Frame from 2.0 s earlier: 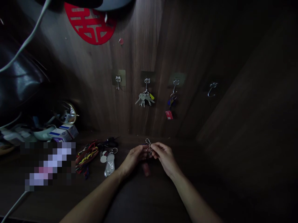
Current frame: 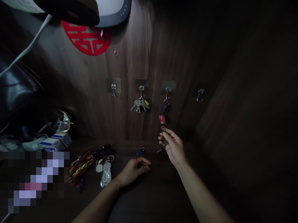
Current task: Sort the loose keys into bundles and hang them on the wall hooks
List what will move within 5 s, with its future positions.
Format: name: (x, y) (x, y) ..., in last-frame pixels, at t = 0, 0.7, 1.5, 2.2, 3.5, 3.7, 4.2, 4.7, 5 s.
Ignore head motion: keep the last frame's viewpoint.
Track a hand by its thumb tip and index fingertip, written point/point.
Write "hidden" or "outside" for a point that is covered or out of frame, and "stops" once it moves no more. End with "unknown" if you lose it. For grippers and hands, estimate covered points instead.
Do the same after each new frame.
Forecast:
key bunch with red tag: (164, 139) (166, 118) (163, 120) stops
left hand: (151, 169)/(150, 165) (150, 166)/(149, 164) (149, 166)/(150, 165) (142, 156)/(143, 160) (139, 160)/(142, 152) (141, 158)/(143, 152) (140, 152)/(141, 149) (143, 157)/(143, 148) (147, 160)/(148, 154)
right hand: (164, 133)/(164, 129) (166, 104)/(170, 104) (163, 133)/(164, 131) (154, 146)/(154, 145) (144, 154)/(142, 155) (144, 154)/(142, 153) (144, 154)/(143, 147) (149, 147)/(149, 144) (150, 146)/(150, 143)

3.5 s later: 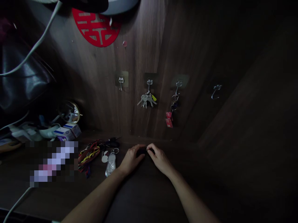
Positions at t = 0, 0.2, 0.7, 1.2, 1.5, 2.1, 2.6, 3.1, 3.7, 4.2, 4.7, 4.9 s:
key ring with blue fob: (144, 151) (144, 150) (145, 148) (148, 147) (150, 150) (149, 152) (151, 150) (147, 148) (145, 147) (162, 137) (176, 108) (176, 107)
left hand: (143, 156)/(147, 147) (145, 154)/(148, 148) (144, 147)/(146, 144) (148, 153)/(148, 144) (151, 156)/(152, 150) (148, 151)/(153, 153) (150, 153)/(150, 152) (149, 152)/(147, 153) (146, 149)/(146, 152) (146, 154)/(149, 153) (148, 157)/(150, 157) (148, 157)/(150, 157)
right hand: (149, 150)/(147, 151) (148, 150)/(146, 148) (149, 149)/(148, 143) (154, 143)/(154, 140) (155, 143)/(155, 140) (156, 142)/(155, 140) (152, 145)/(150, 143) (148, 147)/(148, 146) (147, 148)/(146, 148) (163, 136)/(162, 135) (181, 100)/(181, 102) (180, 98)/(180, 100)

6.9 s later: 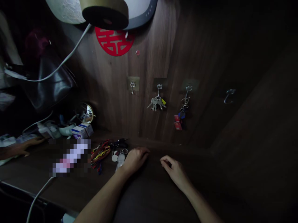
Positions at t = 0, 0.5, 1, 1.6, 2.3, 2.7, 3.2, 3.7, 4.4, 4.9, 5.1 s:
black remote with blue keys: (121, 144) (131, 145) (143, 147) (148, 153) (147, 149) (148, 153) (145, 155) (148, 157) (155, 158) (180, 147) (205, 133)
left hand: (147, 154)/(151, 154) (132, 147)/(129, 141) (150, 163)/(155, 158) (147, 146)/(149, 146) (142, 143)/(142, 143) (144, 145)/(145, 143) (142, 145)/(145, 144) (146, 148)/(147, 145) (153, 152)/(157, 151) (157, 156)/(157, 154) (158, 156)/(158, 154)
right hand: (162, 161)/(160, 163) (162, 162)/(161, 164) (162, 161)/(160, 163) (163, 158)/(160, 159) (148, 153)/(150, 145) (157, 153)/(156, 151) (152, 155)/(149, 150) (153, 154)/(153, 156) (162, 151)/(160, 152) (191, 140)/(188, 141) (216, 124)/(212, 126)

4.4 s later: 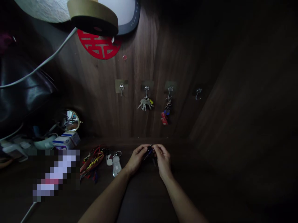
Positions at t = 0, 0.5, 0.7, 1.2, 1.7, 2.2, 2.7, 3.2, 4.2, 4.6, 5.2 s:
black remote with blue keys: (150, 154) (169, 139) (186, 125) (199, 105) (195, 107) stops
black-headed keys on ring: (105, 151) (105, 151) (105, 151) (105, 151) (105, 151) (105, 151) (105, 151) (108, 149) (113, 145) (127, 141) (148, 161)
left hand: (148, 148)/(151, 147) (151, 151)/(151, 149) (152, 151)/(152, 150) (154, 150)/(153, 150) (153, 150)/(152, 150) (152, 152)/(152, 152) (148, 152)/(149, 150) (126, 149)/(129, 148) (114, 141)/(116, 139) (127, 135)/(126, 134) (149, 150)/(150, 149)
right hand: (155, 145)/(153, 147) (177, 132)/(174, 133) (193, 117)/(190, 118) (205, 98)/(204, 99) (201, 106)/(198, 106) (182, 133)/(181, 132) (153, 152)/(151, 152) (153, 152)/(151, 153) (154, 152)/(151, 153) (154, 152)/(152, 153) (157, 150)/(153, 149)

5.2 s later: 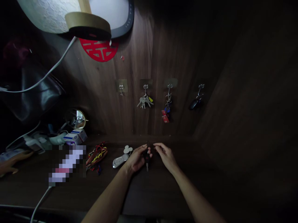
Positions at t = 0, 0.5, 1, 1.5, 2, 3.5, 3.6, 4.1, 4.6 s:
black-headed keys on ring: (147, 157) (149, 160) (155, 153) (153, 152) (154, 151) (203, 107) (203, 106) (197, 108) (198, 108)
left hand: (148, 146)/(149, 146) (150, 147)/(155, 150) (153, 149)/(156, 149) (160, 159)/(155, 150) (154, 150)/(157, 152) (154, 148)/(155, 152) stops
right hand: (156, 146)/(153, 146) (154, 146)/(153, 148) (158, 143)/(159, 146) (155, 144)/(156, 147) (157, 143)/(157, 147) (204, 98)/(204, 99) (203, 97)/(203, 97) (199, 104)/(199, 103) (187, 127)/(187, 125)

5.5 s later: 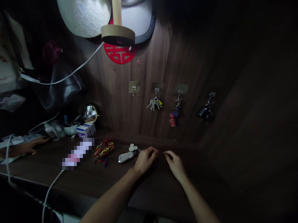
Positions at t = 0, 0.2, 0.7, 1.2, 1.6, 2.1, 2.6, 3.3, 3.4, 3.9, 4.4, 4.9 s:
silver remote keychain with round charm: (127, 155) (127, 155) (133, 151) (138, 150) (148, 158) (149, 159) (150, 160) (154, 165) (156, 165) (156, 170) (156, 169) (191, 134)
left hand: (157, 151)/(159, 153) (150, 148)/(153, 148) (135, 157)/(135, 147) (141, 152)/(142, 150) (153, 148)/(151, 149) (152, 148)/(150, 148) (153, 149)/(150, 149) (158, 154)/(158, 153) (156, 152)/(158, 152) (157, 153)/(156, 155) (156, 152)/(157, 154) (155, 150)/(155, 153)
right hand: (165, 154)/(162, 154) (165, 154)/(162, 155) (164, 155)/(162, 156) (164, 154)/(161, 156) (159, 155)/(157, 157) (156, 153)/(156, 156) (159, 151)/(156, 152) (163, 151)/(161, 153) (165, 150)/(163, 152) (163, 150)/(159, 151) (162, 152)/(160, 155) (199, 125)/(196, 127)

